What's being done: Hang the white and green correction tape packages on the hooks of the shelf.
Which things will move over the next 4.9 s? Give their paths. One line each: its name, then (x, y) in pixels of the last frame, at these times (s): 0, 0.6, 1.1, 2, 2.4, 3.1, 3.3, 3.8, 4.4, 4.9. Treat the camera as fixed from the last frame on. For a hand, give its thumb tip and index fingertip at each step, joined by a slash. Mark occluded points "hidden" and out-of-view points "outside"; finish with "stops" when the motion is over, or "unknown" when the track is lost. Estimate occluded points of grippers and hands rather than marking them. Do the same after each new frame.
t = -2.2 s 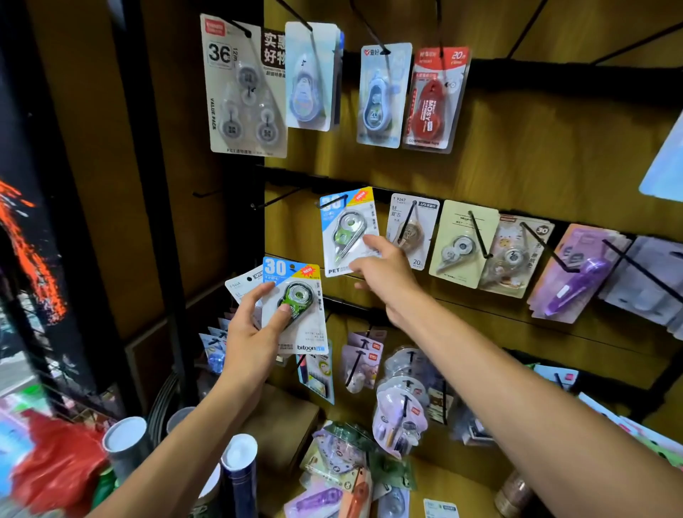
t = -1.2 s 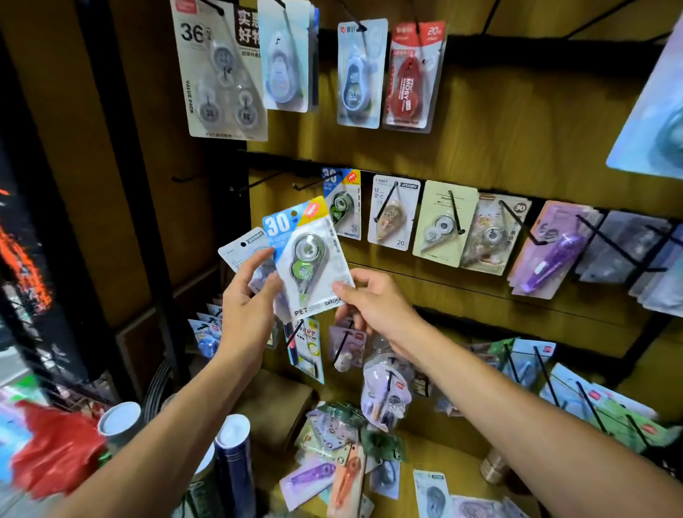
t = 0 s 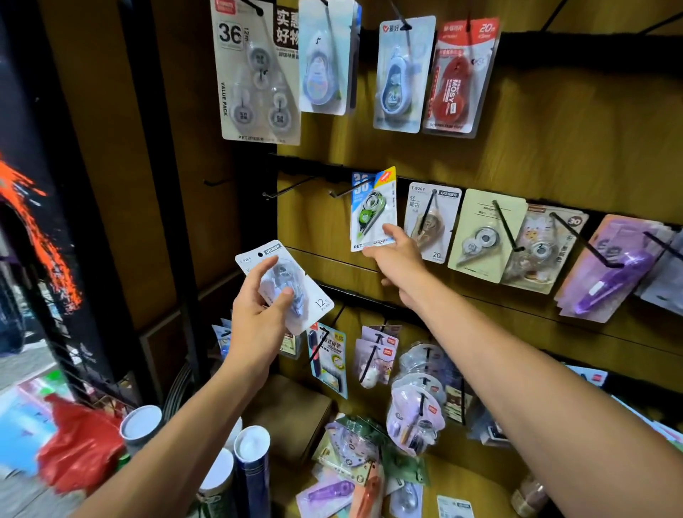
white package with pale blue correction tape: (284, 286) (301, 283) (375, 299) (420, 279) (414, 277) (422, 268) (424, 271) (422, 306) (423, 279) (422, 240)
left hand: (289, 290)/(279, 257) (298, 297)/(290, 268) (364, 298)/(380, 298) (398, 346)/(362, 282) (355, 345)/(322, 289) (382, 347)/(336, 275) (383, 349)/(335, 275) (377, 356)/(330, 280) (373, 351)/(328, 276) (369, 339)/(329, 265)
right hand: (365, 247)/(382, 224) (325, 326)/(322, 333) (403, 333)/(394, 343) (469, 314)/(480, 345) (447, 308)/(462, 343) (460, 293)/(457, 313) (460, 299)/(459, 320) (460, 335)/(457, 352) (455, 305)/(448, 321) (443, 261)/(433, 242)

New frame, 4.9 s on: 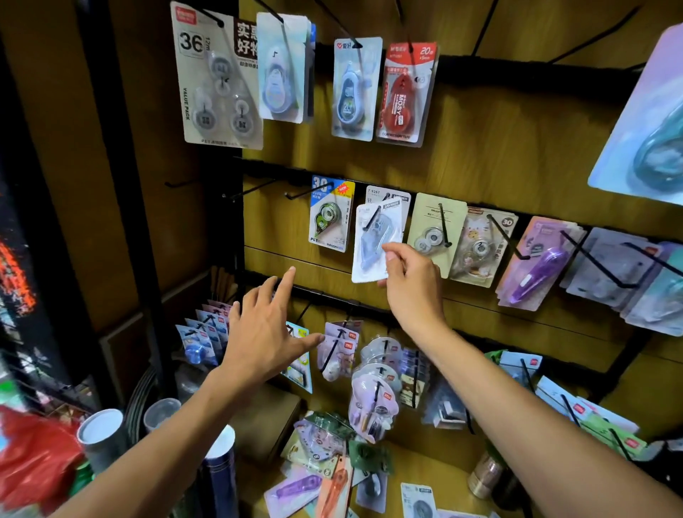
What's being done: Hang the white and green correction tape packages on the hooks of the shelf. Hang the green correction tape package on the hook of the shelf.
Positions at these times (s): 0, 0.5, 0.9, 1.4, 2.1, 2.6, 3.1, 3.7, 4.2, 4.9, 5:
white package with pale blue correction tape: (378, 240) (386, 224) stops
green panda correction tape package: (369, 457) (369, 457) (369, 457) (369, 457) (369, 457) (361, 451) (352, 444) (362, 453) (352, 471) (339, 485) (333, 489)
green panda correction tape package: hidden hidden hidden hidden (330, 424) (334, 438) (338, 455) (332, 490) (305, 503) (306, 479) (298, 475)
left hand: (324, 330)/(287, 262) (316, 319)/(280, 256) (331, 368)/(288, 303) outside/(324, 471) (328, 488)/(302, 466) (315, 490)/(299, 477) (309, 456)/(318, 468) (325, 493)/(322, 488) (306, 504)/(300, 503) (316, 481)/(315, 480) (312, 482)/(313, 476)
right hand: (390, 257)/(381, 240) (375, 265)/(393, 238) (375, 427)/(398, 351) outside (349, 493)/(360, 453) unknown

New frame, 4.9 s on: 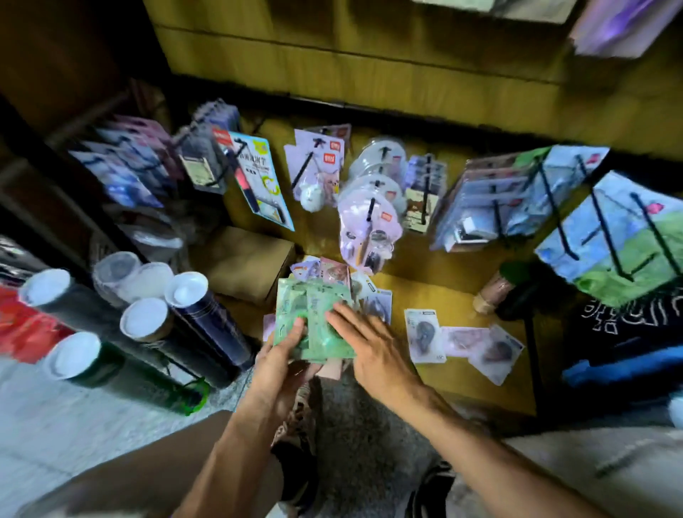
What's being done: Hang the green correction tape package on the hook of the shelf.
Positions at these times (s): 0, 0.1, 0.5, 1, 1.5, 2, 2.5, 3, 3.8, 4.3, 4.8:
green panda correction tape package: (330, 320) (319, 326) (283, 281) (194, 11) outside outside outside outside outside outside outside
green panda correction tape package: (293, 317) (279, 316) (217, 272) (65, 95) outside outside outside outside outside outside outside
green panda correction tape package: hidden hidden hidden (137, 61) (19, 65) (5, 52) (6, 12) outside outside outside outside
left hand: (304, 318)/(307, 317) (295, 321)/(300, 314) (261, 286)/(263, 266) (121, 122)/(114, 110) outside outside outside outside outside outside outside
right hand: (356, 348)/(328, 308) (351, 365)/(316, 317) (298, 294)/(322, 229) (233, 87)/(243, 108) outside outside outside outside outside outside outside

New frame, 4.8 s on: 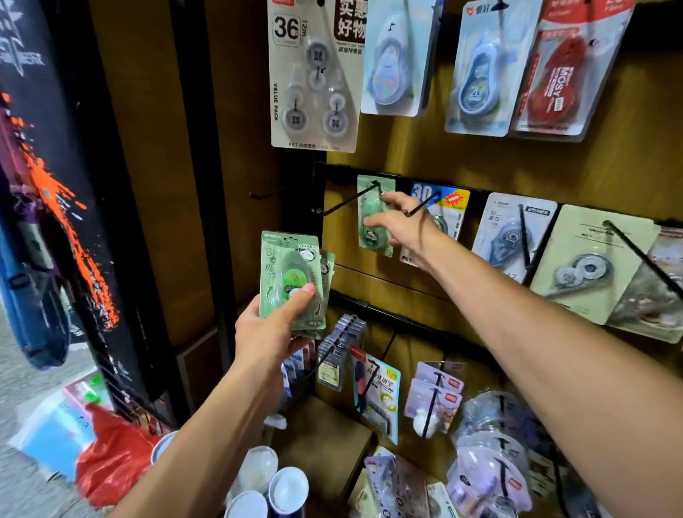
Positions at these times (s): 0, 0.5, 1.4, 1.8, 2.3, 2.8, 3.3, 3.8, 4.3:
green panda correction tape package: (375, 215) (381, 211) (400, 203) stops
green panda correction tape package: (291, 280) (305, 290) (294, 299) (304, 313) (327, 269) (346, 259) (360, 232) (372, 214) (372, 214)
green panda correction tape package: (327, 278) (339, 288) (300, 357) (255, 320) (263, 312) (275, 305) (281, 300) (282, 281) (299, 278)
left hand: (311, 286)/(298, 282) (320, 297)/(308, 293) (273, 304)/(301, 303) (262, 323)/(284, 309) (241, 329)/(260, 311) (250, 318)/(267, 303) (256, 318)/(273, 304) (256, 304)/(273, 291) (245, 324)/(247, 308)
right hand: (362, 221)/(378, 196) (371, 214)/(388, 197) (294, 315)/(319, 306) (307, 316)/(316, 316) (329, 271)/(343, 279) (353, 269)/(364, 272) (363, 244)/(373, 244) (342, 275)/(345, 268) (338, 308)/(340, 332)

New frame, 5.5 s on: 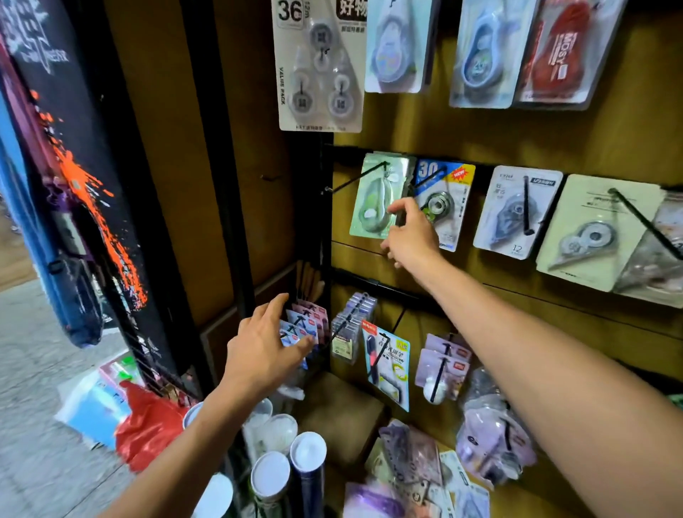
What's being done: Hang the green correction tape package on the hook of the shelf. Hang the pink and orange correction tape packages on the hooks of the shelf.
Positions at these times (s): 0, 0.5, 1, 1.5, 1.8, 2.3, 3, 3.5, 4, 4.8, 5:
pink package with purple correction tape: (371, 502) (371, 502) (371, 502) (371, 502) (379, 508) (381, 506) outside outside outside (364, 511) (387, 471)
pink cartoon correction tape package: (425, 456) (425, 456) (425, 456) (425, 456) (423, 445) (438, 434) (418, 488) outside outside outside outside
left hand: (312, 334)/(285, 291) (366, 398)/(322, 358) outside/(383, 513) (406, 514)/(378, 495) outside/(369, 494) outside/(359, 498) outside outside outside outside outside/(432, 516)
right hand: (394, 236)/(384, 213) outside/(435, 445) outside (415, 505)/(416, 456) (405, 492)/(407, 453) (433, 470)/(431, 457) outside/(428, 494) outside outside outside outside

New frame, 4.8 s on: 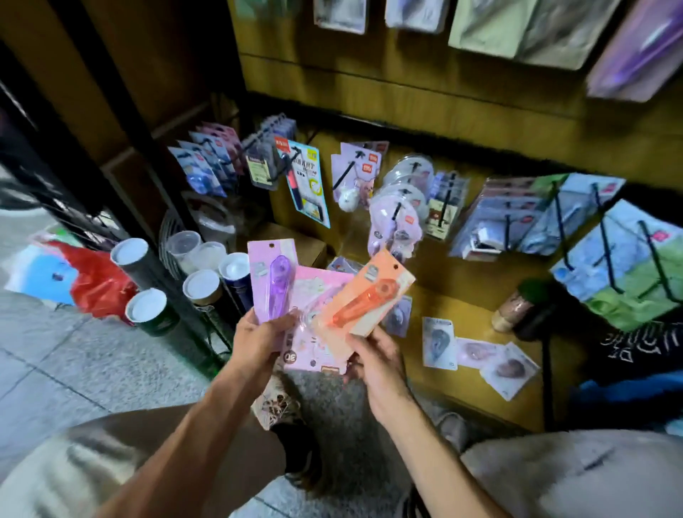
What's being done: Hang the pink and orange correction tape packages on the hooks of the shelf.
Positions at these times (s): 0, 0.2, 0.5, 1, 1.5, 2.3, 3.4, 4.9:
pink package with purple correction tape: (274, 288) (272, 237) (319, 139) (458, 117) (512, 106) (524, 86) (497, 96) (475, 71)
pink cartoon correction tape package: (315, 320) (324, 278) (383, 169) (507, 155) (552, 149) (560, 134) (582, 192) (625, 43)
orange correction tape package: (364, 303) (391, 258) (482, 124) outside outside outside outside outside
left hand: (298, 320)/(295, 304) (308, 271)/(306, 258) (369, 226)/(365, 188) (510, 196)/(491, 160) (554, 187)/(533, 150) (567, 173)/(552, 129) (533, 164)/(509, 144) (492, 145)/(463, 100)
right hand: (345, 334)/(344, 325) (366, 296)/(365, 281) (441, 191)/(442, 164) outside/(673, 194) outside outside outside outside

